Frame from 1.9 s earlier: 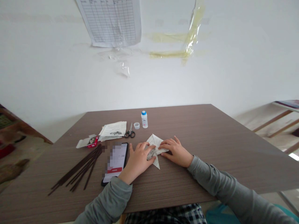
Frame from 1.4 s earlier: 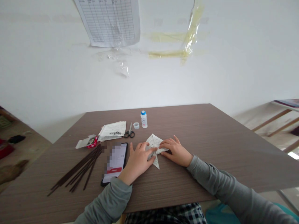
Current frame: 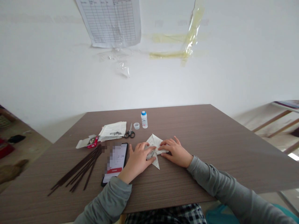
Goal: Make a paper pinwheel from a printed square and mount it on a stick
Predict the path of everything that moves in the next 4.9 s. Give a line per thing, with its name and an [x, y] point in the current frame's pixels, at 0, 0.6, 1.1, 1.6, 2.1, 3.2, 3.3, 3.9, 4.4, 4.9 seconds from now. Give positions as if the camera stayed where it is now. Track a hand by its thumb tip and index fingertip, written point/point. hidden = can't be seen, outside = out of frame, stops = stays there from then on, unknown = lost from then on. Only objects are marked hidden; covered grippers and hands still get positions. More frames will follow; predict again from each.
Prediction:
left hand: [151, 157]/[155, 149] [151, 157]/[155, 149] [151, 157]/[155, 148] [151, 156]/[155, 149] [151, 156]/[157, 150] [149, 155]/[153, 146] [147, 154]/[151, 147] [146, 149]/[150, 149] [149, 155]/[152, 146] [149, 155]/[154, 152]
right hand: [161, 154]/[156, 153] [161, 154]/[156, 153] [161, 154]/[156, 152] [161, 154]/[156, 152] [160, 152]/[155, 152] [160, 152]/[156, 153] [161, 152]/[157, 152] [165, 148]/[157, 148] [163, 151]/[158, 150] [163, 151]/[159, 150]

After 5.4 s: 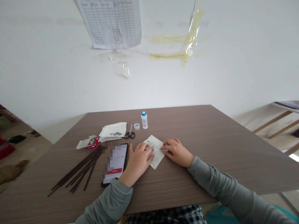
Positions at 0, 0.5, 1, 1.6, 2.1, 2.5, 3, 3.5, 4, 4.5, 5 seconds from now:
right hand: [163, 151]/[159, 151] [163, 151]/[159, 151] [163, 151]/[159, 150] [163, 152]/[158, 151] [163, 151]/[158, 150] [163, 151]/[158, 151] [163, 151]/[158, 151] [163, 150]/[159, 151] [158, 132]/[154, 127] [144, 125]/[144, 115] [142, 124]/[143, 119]

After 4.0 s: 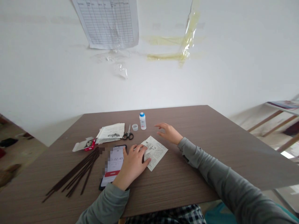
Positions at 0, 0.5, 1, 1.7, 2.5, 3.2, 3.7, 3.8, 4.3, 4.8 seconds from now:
glue bottle with blue top: [143, 121] [143, 121] [142, 122] [159, 128] [162, 132] [160, 134] [156, 139] [156, 140] [156, 143] [161, 136]
left hand: [145, 158]/[148, 150] [145, 159]/[148, 149] [145, 159]/[147, 150] [148, 161]/[148, 151] [151, 162]/[151, 153] [151, 164]/[153, 153] [151, 163]/[152, 155] stops
right hand: [157, 132]/[152, 127] [143, 126]/[142, 116] [140, 125]/[141, 120] [157, 132]/[161, 123] [163, 135]/[158, 130] [156, 140]/[159, 139] [152, 145]/[157, 145] [151, 147]/[156, 146] [152, 151]/[155, 148] [154, 140]/[159, 141]

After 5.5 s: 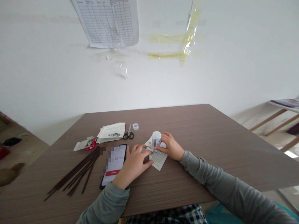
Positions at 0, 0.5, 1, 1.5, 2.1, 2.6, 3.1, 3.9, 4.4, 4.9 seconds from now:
glue bottle with blue top: [156, 141] [155, 141] [161, 134] [164, 134] [167, 127] [163, 129] [164, 130] [149, 122] [143, 121] [142, 121]
left hand: [150, 161]/[152, 155] [150, 161]/[152, 155] [150, 161]/[152, 155] [149, 161]/[152, 155] [149, 162]/[153, 155] [148, 162]/[153, 155] [147, 161]/[152, 154] [145, 159]/[150, 153] [143, 159]/[148, 152] [143, 158]/[148, 152]
right hand: [152, 148]/[155, 146] [152, 147]/[156, 146] [155, 140]/[158, 138] [160, 136]/[158, 129] [168, 130]/[163, 125] [163, 133]/[164, 134] [163, 134]/[163, 128] [149, 127]/[149, 121] [143, 126]/[143, 121] [144, 127]/[143, 120]

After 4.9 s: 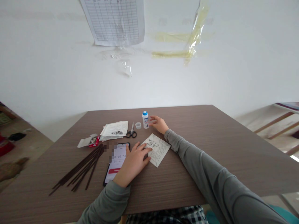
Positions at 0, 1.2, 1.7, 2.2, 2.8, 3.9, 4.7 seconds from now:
left hand: [147, 156]/[152, 151] [152, 156]/[156, 150] [152, 156]/[156, 150] [151, 156]/[155, 150] [150, 157]/[154, 149] [153, 157]/[158, 149] [153, 157]/[157, 146]
right hand: [148, 125]/[147, 118] [162, 161]/[162, 155] [163, 157]/[161, 154] [164, 152]/[161, 154] [162, 148]/[160, 147] [161, 152]/[158, 151] [161, 152]/[158, 151]

